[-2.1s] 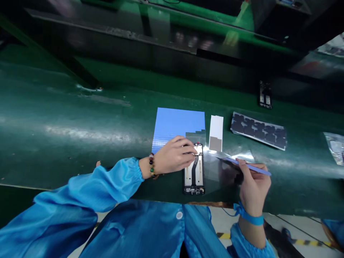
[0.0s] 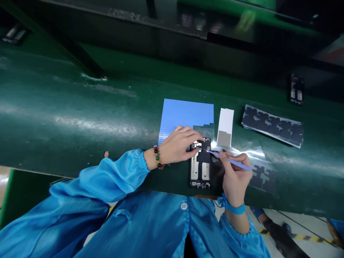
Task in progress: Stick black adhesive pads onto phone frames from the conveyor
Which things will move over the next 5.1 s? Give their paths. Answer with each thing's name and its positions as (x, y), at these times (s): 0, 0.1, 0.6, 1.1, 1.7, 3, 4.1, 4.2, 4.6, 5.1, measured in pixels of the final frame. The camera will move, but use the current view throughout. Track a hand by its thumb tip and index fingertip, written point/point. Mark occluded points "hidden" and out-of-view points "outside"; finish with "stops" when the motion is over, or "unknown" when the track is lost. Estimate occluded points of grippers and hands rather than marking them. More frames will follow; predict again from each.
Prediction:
blue tweezers: (231, 161) (231, 161) (255, 163) (259, 140) (254, 137) (220, 203) (219, 202) stops
left hand: (197, 149)/(203, 142) (198, 149)/(203, 142) (198, 150)/(209, 144) (216, 152)/(219, 142) (223, 153)/(221, 141) (187, 192)/(187, 192) (189, 193)/(189, 191) stops
right hand: (222, 154)/(232, 162) (222, 154)/(231, 162) (248, 155)/(252, 160) (250, 134)/(258, 138) (245, 133)/(253, 137) (209, 195)/(220, 206) (208, 194)/(218, 204) (208, 194)/(218, 203) (207, 193)/(216, 202) (207, 194)/(217, 206)

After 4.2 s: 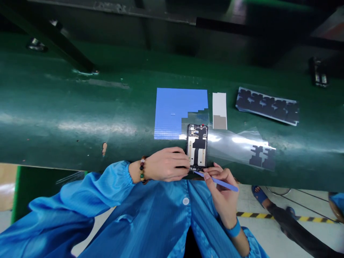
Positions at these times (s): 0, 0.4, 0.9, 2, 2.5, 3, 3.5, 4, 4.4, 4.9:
blue tweezers: (216, 181) (215, 181) (215, 183) (249, 158) (248, 157) (212, 105) (215, 108) (218, 108) stops
black and silver phone frame: (197, 149) (197, 149) (197, 149) (198, 150) (188, 38) (211, 44) stops
black and silver phone frame: (42, 39) (42, 39) (42, 39) (42, 39) (42, 39) (42, 39) (42, 39) (42, 39) (42, 39) (82, 21)
black adhesive pad: (200, 143) (200, 143) (200, 143) (202, 140) (191, 32) (213, 39) stops
left hand: (188, 175)/(187, 175) (188, 175)/(187, 174) (189, 175)/(187, 174) (172, 158)/(173, 163) (176, 67)/(176, 58) (166, 69)/(166, 65) (167, 69)/(169, 67) (167, 69)/(172, 68) (160, 74)/(159, 75) (118, 45)/(108, 35)
right hand: (205, 175)/(215, 183) (204, 174)/(214, 182) (205, 175)/(215, 185) (239, 148)/(246, 156) (238, 149)/(245, 157) (215, 99)/(203, 107) (207, 107)/(209, 105) (212, 106)/(213, 105) (214, 105)/(212, 104) (215, 105)/(211, 104)

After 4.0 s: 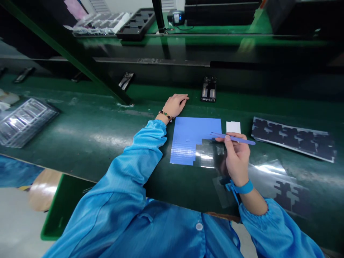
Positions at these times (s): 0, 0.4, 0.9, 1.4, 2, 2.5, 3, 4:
blue tweezers: (233, 138) (234, 137) (235, 137) (244, 135) (240, 136) (236, 138) (238, 165) (258, 167)
black and silver phone frame: (126, 81) (126, 81) (132, 77) (154, 71) (206, 168) (211, 175) stops
left hand: (185, 100)/(189, 98) (179, 104)/(179, 104) (150, 84)/(144, 78) (151, 67)/(159, 77) (211, 159)/(211, 141) (212, 163)/(211, 152) (206, 161)/(212, 155) (218, 172)/(220, 173)
right hand: (227, 136)/(228, 134) (229, 135)/(227, 133) (230, 135)/(226, 132) (239, 133)/(234, 129) (235, 133)/(238, 134) (229, 135)/(237, 137) (229, 161)/(239, 166) (259, 165)/(260, 165)

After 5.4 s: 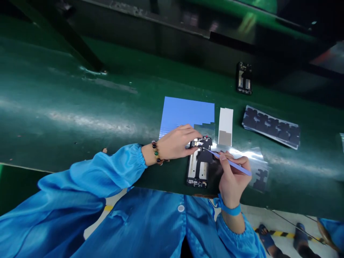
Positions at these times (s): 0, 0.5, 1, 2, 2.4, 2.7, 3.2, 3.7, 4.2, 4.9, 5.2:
blue tweezers: (230, 162) (229, 163) (229, 165) (256, 158) (228, 134) (228, 139) (248, 141) (254, 137) (260, 142) (219, 197) (218, 197)
left hand: (197, 147)/(203, 140) (197, 147)/(202, 140) (197, 147)/(203, 141) (197, 150)/(208, 143) (186, 137)/(191, 136) (189, 144)/(191, 144) (188, 142)/(190, 141) (222, 150)/(222, 138) (219, 150)/(219, 139) (189, 189)/(188, 190) (191, 189)/(190, 189)
right hand: (222, 155)/(232, 163) (220, 155)/(229, 164) (219, 155)/(228, 165) (257, 155)/(252, 155) (219, 131)/(223, 131) (218, 136)/(225, 138) (239, 136)/(246, 139) (245, 131)/(255, 136) (251, 138)/(260, 145) (207, 190)/(218, 200) (207, 190)/(218, 200)

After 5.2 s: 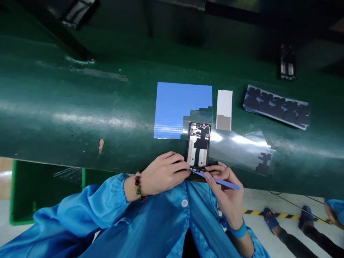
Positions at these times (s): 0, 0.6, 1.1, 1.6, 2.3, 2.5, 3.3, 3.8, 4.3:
blue tweezers: (218, 181) (239, 166) (247, 166) (254, 164) (255, 164) (256, 162) (278, 117) (221, 111) (216, 112)
black and silver phone frame: (198, 148) (199, 149) (198, 150) (212, 109) (197, 13) stops
black and silver phone frame: (80, 12) (80, 12) (80, 12) (80, 12) (80, 12) (98, 1) (135, 54) (197, 150) (198, 155)
black adhesive pad: (201, 142) (202, 143) (202, 143) (219, 103) (200, 6) stops
left hand: (189, 174)/(189, 174) (188, 176)/(190, 174) (187, 182)/(190, 176) (177, 113)/(181, 119) (151, 45)/(149, 39) (123, 28)/(105, 20) (136, 36)/(139, 43) (199, 139)/(199, 126) (199, 142)/(198, 133)
right hand: (206, 175)/(217, 184) (228, 159)/(238, 168) (235, 157)/(247, 167) (245, 154)/(253, 163) (244, 154)/(251, 162) (245, 152)/(251, 161) (280, 112)/(273, 112) (212, 109)/(219, 112) (209, 110)/(219, 114)

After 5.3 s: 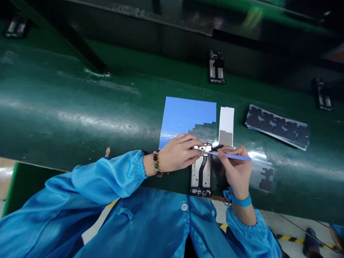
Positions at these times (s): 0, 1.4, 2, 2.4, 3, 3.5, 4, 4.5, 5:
blue tweezers: (228, 155) (253, 135) (239, 191) (223, 205) (225, 204) (284, 190) (302, 195) (245, 174) (231, 169)
black adhesive pad: (267, 178) (267, 178) (267, 178) (267, 178) (267, 178) (267, 178) (267, 181) (215, 161) (203, 161)
left hand: (199, 156)/(202, 155) (221, 153)/(221, 139) (200, 166)/(201, 165) (193, 195)/(190, 195) (196, 196)/(192, 194) (224, 215)/(225, 191) (254, 217)/(253, 188) (199, 156)/(203, 147) (198, 155)/(204, 146)
right hand: (219, 151)/(229, 156) (244, 132)/(254, 136) (229, 183)/(242, 192) (214, 197)/(224, 207) (219, 197)/(229, 204) (273, 184)/(283, 190) (296, 188)/(307, 197) (236, 167)/(246, 176) (223, 161)/(233, 170)

